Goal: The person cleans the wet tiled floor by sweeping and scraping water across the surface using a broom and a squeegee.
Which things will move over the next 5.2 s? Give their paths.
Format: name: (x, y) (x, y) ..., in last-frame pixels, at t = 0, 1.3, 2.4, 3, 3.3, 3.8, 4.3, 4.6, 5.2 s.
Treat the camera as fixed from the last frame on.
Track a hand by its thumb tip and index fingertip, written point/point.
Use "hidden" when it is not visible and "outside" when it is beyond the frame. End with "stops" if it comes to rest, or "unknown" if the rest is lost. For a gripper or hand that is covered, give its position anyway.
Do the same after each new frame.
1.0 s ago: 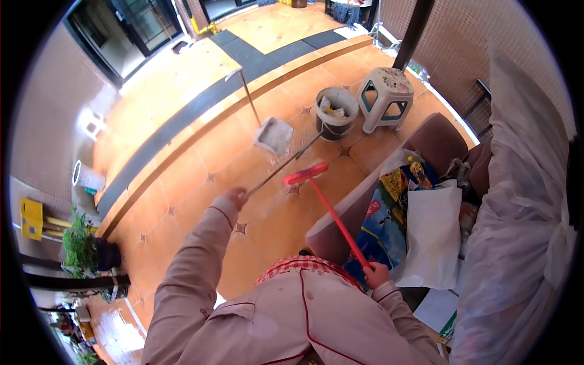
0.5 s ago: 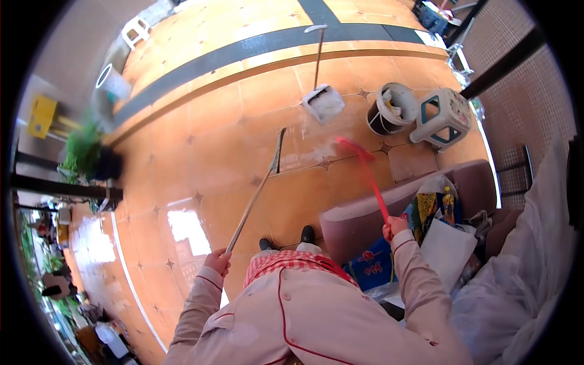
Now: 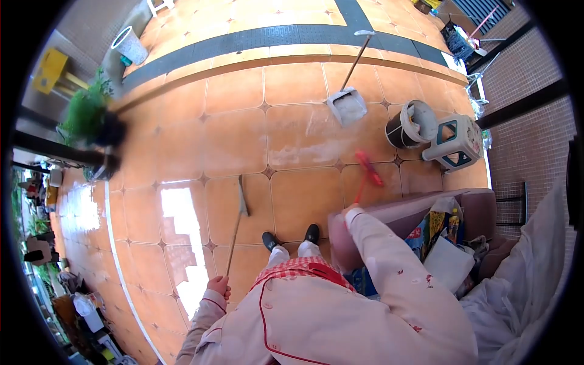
red broom: (364, 181) (220, 221) (293, 160) (313, 117) (260, 139) (313, 135) (310, 132) (385, 137) (357, 144)
floor squeegee with wooden handle: (237, 225) (206, 244) (221, 237) (229, 227) (229, 228) (228, 234) (235, 221) (246, 214) (254, 204)
left hand: (226, 278)/(227, 278) (216, 287)/(218, 289) (240, 274)/(238, 271) (250, 263)/(249, 261) (252, 264)/(251, 264) (254, 270)/(251, 270) (254, 260)/(249, 261) (258, 239)/(253, 241) (268, 216)/(260, 218)
right hand: (347, 212)/(349, 211) (243, 243)/(246, 248) (308, 193)/(310, 198) (324, 154)/(325, 158) (284, 168)/(284, 170) (335, 171)/(335, 172) (350, 179)/(348, 179) (384, 169)/(382, 171) (364, 183)/(360, 183)

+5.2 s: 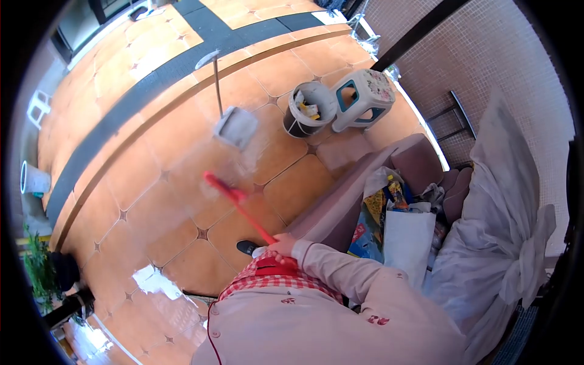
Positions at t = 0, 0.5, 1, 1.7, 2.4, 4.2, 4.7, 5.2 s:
red broom: (245, 213) (305, 191) (200, 242) (171, 284) (185, 261) (188, 237) (146, 307) (169, 282)
floor squeegee with wooden handle: (203, 297) (196, 296) (199, 314) (200, 339) (206, 342) (219, 322) (182, 356) (214, 324)
left hand: (220, 301)/(216, 302) (213, 301)/(210, 302) (222, 339)/(219, 339) (236, 357)/(234, 356) (248, 352)/(251, 351) (267, 320)/(269, 317) (203, 349)/(211, 350) (259, 326)/(265, 325)
right hand: (272, 249)/(269, 248) (303, 233)/(304, 233) (240, 265)/(239, 266) (195, 294)/(196, 294) (243, 234)/(241, 226) (231, 178)/(226, 178) (153, 279)/(155, 274) (183, 247)/(182, 242)

